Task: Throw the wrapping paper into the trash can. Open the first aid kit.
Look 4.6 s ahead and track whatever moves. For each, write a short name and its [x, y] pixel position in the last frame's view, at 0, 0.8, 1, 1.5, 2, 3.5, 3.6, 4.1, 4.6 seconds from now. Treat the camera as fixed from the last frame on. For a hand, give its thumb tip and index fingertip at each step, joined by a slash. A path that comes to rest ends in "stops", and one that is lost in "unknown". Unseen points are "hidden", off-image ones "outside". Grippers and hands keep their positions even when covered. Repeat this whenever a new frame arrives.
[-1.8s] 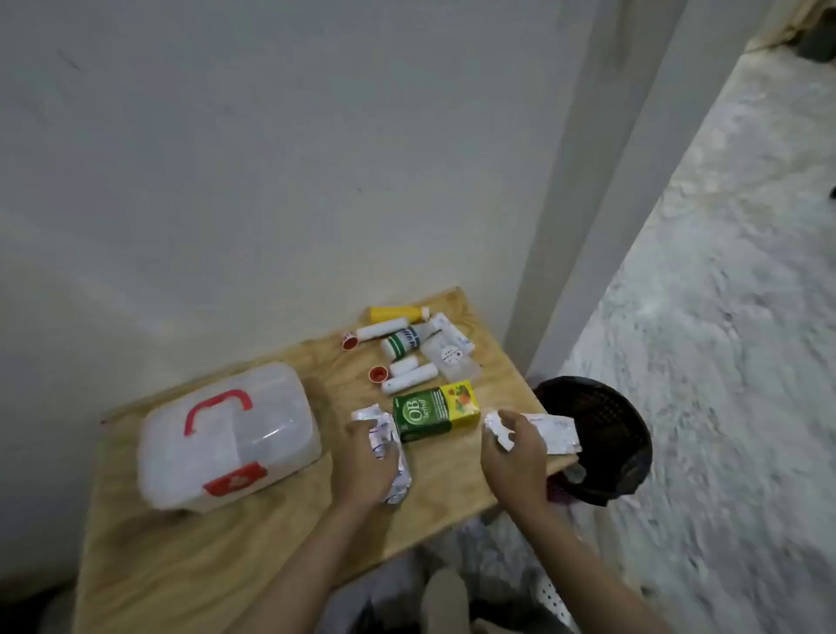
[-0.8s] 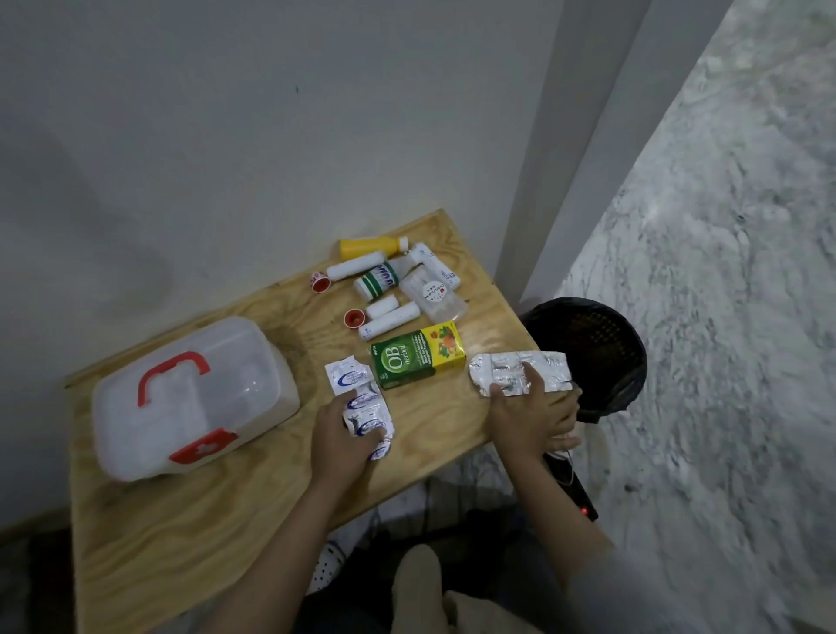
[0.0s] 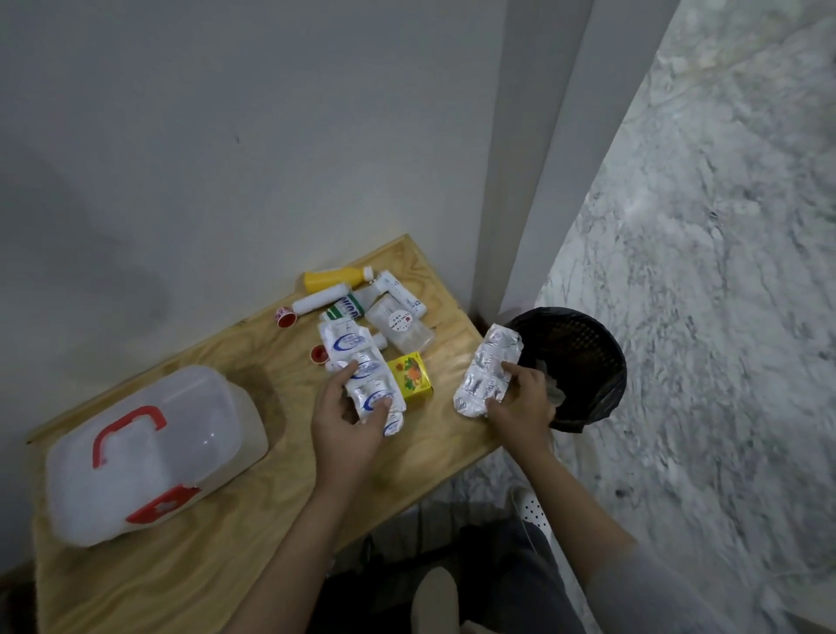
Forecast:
white wrapper with blue logos: [363, 374] [575, 336] hidden hidden hidden hidden hidden hidden hidden
silver foil wrapper: [487, 371] [601, 357] [586, 355] hidden hidden hidden hidden hidden hidden
white first aid kit with red handle: [154, 455] [154, 455] [154, 455] [154, 455] [154, 455] [178, 437] [176, 436] [178, 436] [207, 414]
left hand: [384, 401]/[361, 366] [575, 339]/[561, 337] [579, 334]/[560, 323] [480, 338]/[469, 313] [139, 507]/[114, 486] [165, 499]/[84, 504] [159, 495]/[83, 502] [147, 501]/[72, 504] [166, 479]/[74, 473]
right hand: [487, 398]/[499, 367] [607, 366]/[614, 355] [606, 368]/[620, 358] [509, 335]/[519, 308] [214, 456]/[190, 424] [174, 468]/[162, 458] [181, 462]/[174, 464] [180, 480]/[155, 462] [95, 355]/[109, 333]

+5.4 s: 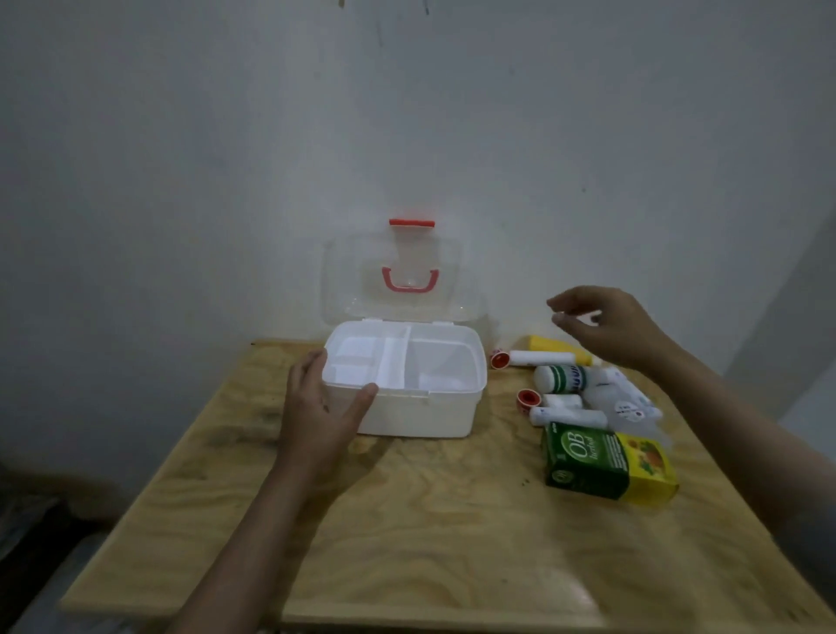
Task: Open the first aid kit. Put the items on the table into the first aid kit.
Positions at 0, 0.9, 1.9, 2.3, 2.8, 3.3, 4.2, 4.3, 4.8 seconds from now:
green and yellow medicine box: [609, 464] [563, 375] [418, 377] stops
right hand: [555, 320]/[548, 310] [596, 393]/[583, 360] [413, 387]/[418, 367] [414, 388]/[408, 359] [441, 336]/[448, 308] [627, 444]/[639, 423] [624, 430]/[642, 414] [622, 423]/[640, 408] [622, 420]/[641, 404]

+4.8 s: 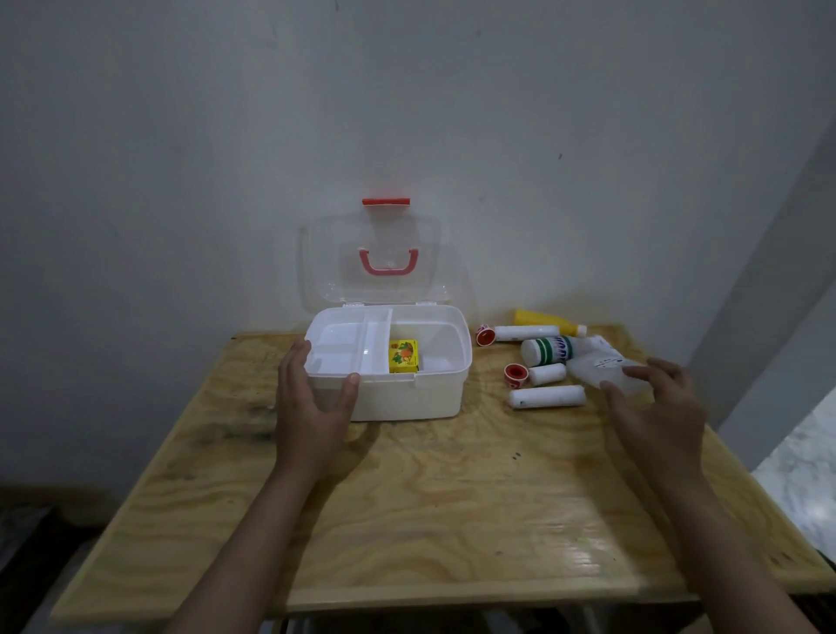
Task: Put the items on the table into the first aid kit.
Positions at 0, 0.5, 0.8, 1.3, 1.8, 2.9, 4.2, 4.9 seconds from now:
clear plastic packet with round label: [609, 370] [488, 315] [417, 339] [404, 349] stops
long white gauze roll: [606, 348] [606, 348] [606, 348] [606, 348] [606, 348] [590, 356] [514, 308] [437, 348]
long white gauze roll: [547, 396] [547, 396] [547, 396] [547, 396] [547, 396] [547, 396] [507, 328] [435, 358]
right hand: [607, 387]/[625, 370] [513, 329]/[525, 309] [425, 343]/[431, 322] [403, 361]/[401, 341] [434, 324]/[422, 310] [609, 378]/[606, 364] [534, 339]/[539, 320] [449, 345]/[436, 336]

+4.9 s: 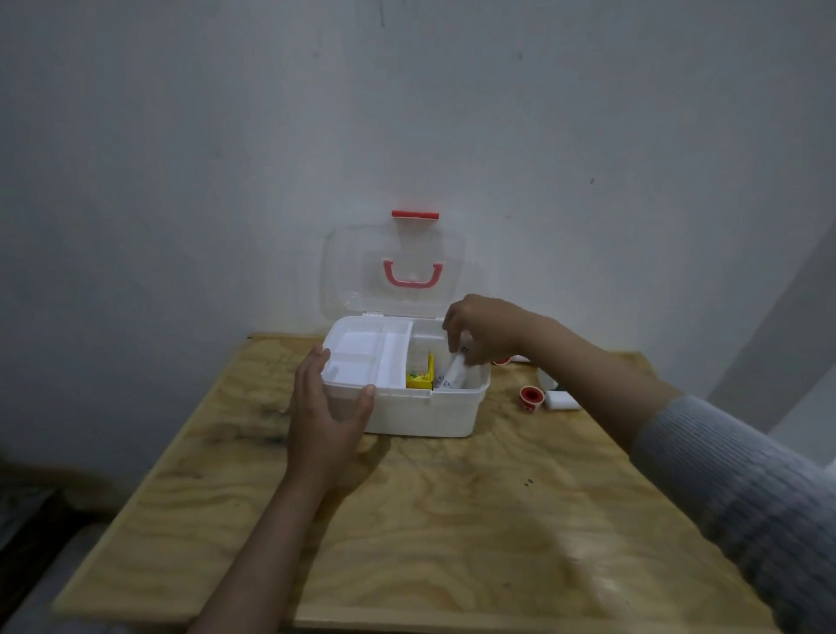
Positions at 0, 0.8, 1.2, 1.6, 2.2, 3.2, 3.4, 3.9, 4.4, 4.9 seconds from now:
long white gauze roll: [456, 366] [459, 349] stops
long white gauze roll: [453, 375] [467, 358] stops
white bottle with green label: [549, 379] [576, 375] [577, 376] [569, 331] [440, 366] [419, 369] stops
short white gauze roll: [562, 400] [562, 400] [562, 400] [562, 400] [562, 400] [565, 402] [565, 375] [369, 345] [347, 371] [347, 371]
right hand: [466, 362]/[454, 352] [610, 385]/[586, 364] [606, 402]/[594, 370] [600, 350]/[605, 334] [443, 362]/[438, 347] [574, 410]/[570, 400] [575, 387]/[574, 378] [383, 344]/[376, 332] [503, 318]/[502, 310] [595, 372]/[597, 363]

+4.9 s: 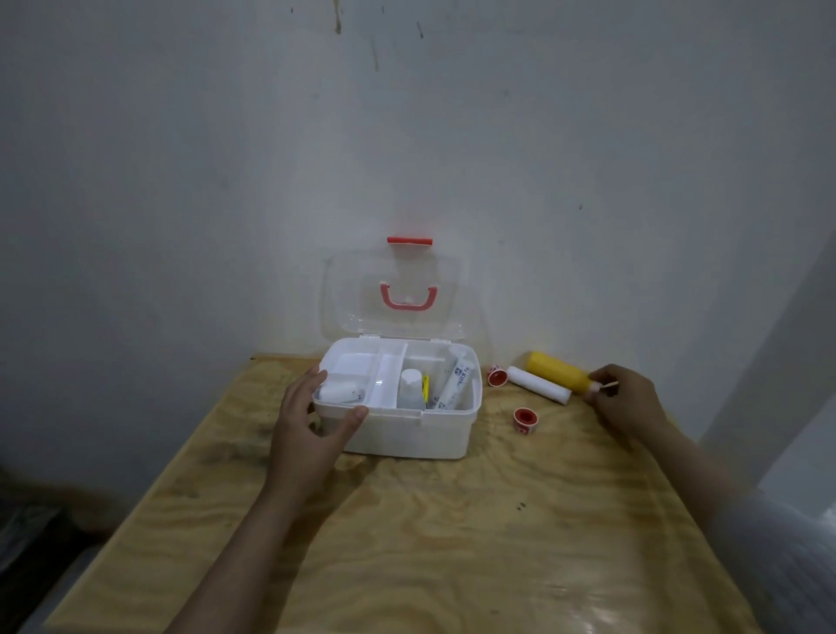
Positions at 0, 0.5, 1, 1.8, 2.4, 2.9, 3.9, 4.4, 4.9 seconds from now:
yellow bottle with white cap: [560, 373] [533, 340] [452, 394] [447, 399] stops
red and white tape roll: [525, 420] [525, 420] [525, 420] [506, 407] [497, 401] [496, 401] [503, 360] [342, 359] [337, 363]
red and white tape roll: [498, 376] [498, 376] [498, 376] [498, 376] [499, 378] [503, 382] [521, 358] [441, 356] [358, 354]
right hand: [591, 394]/[593, 384] [573, 324]/[575, 306] [455, 375]/[451, 365] [501, 416]/[506, 414] [507, 374]/[500, 372] [503, 397]/[500, 392] [512, 369]/[510, 361] [336, 361]/[346, 353] [456, 317]/[442, 319]

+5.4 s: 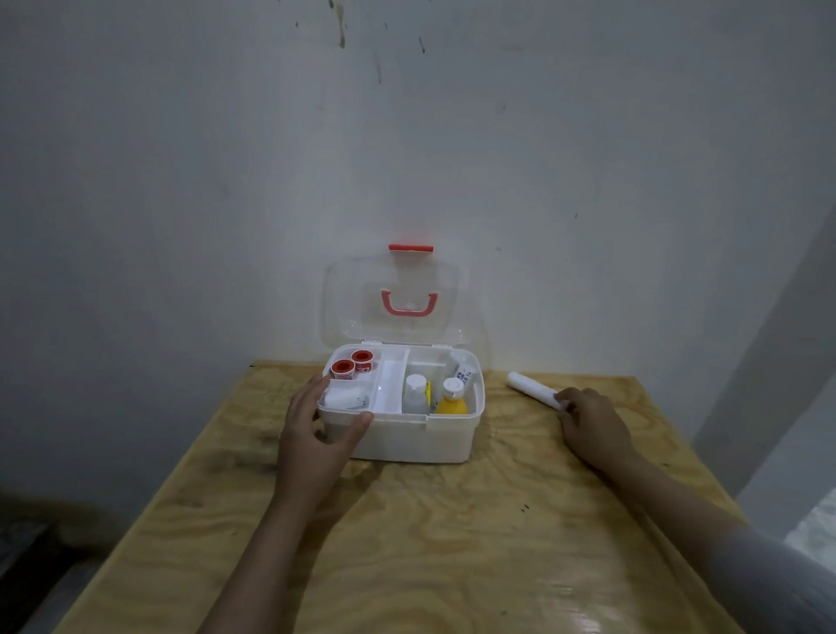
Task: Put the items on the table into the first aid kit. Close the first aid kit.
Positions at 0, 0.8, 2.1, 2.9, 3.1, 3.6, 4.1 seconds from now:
white first aid kit with red handle: [401, 403] [401, 404] [402, 405] [395, 407] [394, 407] [393, 402] [413, 370]
long white gauze roll: [537, 390] [460, 335] [384, 376] stops
left hand: [365, 415]/[328, 374] [364, 415]/[328, 373] [370, 414]/[311, 366] [353, 396]/[334, 365] [353, 397]/[332, 365] [355, 394]/[334, 364] [380, 356]/[362, 335]
right hand: [563, 413]/[560, 399] [481, 335]/[470, 318] [421, 304]/[430, 293] [411, 375]/[410, 367] [399, 414]/[410, 367] [404, 419]/[415, 372] [416, 387]/[425, 338]

